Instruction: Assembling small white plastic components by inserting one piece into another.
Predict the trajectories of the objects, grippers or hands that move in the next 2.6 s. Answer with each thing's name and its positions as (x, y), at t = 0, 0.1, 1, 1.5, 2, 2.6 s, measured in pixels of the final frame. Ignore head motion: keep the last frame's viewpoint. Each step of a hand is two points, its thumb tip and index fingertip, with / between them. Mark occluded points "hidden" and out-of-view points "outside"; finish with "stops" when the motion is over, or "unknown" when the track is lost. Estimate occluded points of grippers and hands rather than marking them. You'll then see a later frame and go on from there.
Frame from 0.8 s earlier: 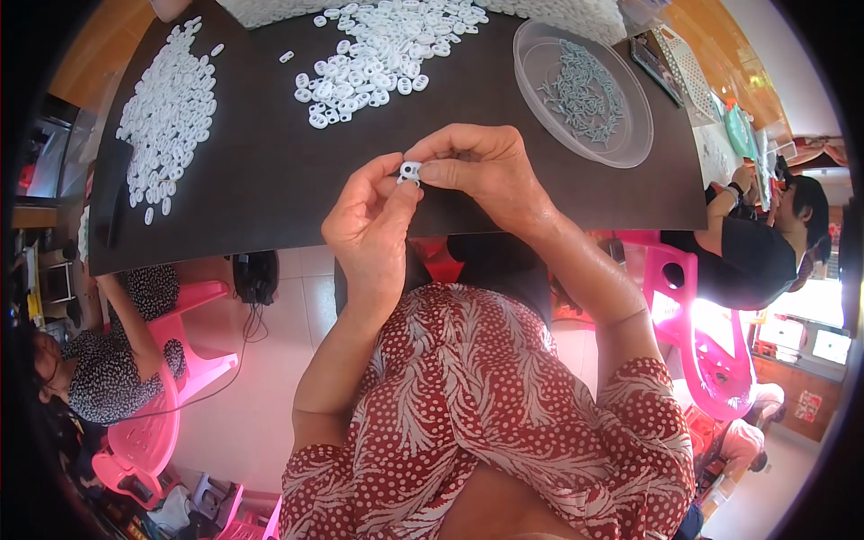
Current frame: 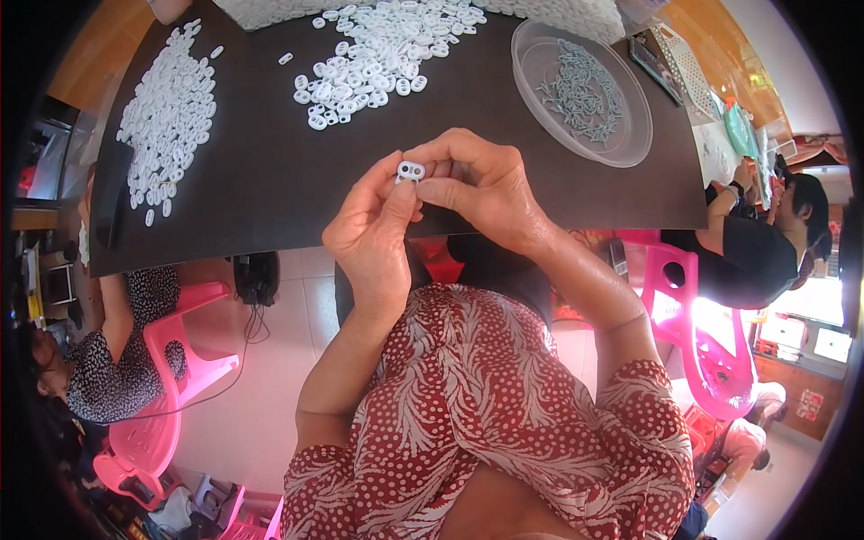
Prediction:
small white two-hole plastic component: (410, 170) (411, 168) (415, 180) (409, 178) (411, 187) (404, 200)
left hand: (408, 181)/(399, 156) (404, 177)/(397, 152) (406, 189)/(404, 169) (396, 186)/(395, 164) (394, 201)/(396, 172) (389, 215)/(389, 185)
right hand: (419, 186)/(412, 166) (419, 192)/(413, 166) (425, 197)/(418, 167) (417, 201)/(415, 164) (415, 200)/(419, 166) (401, 210)/(413, 183)

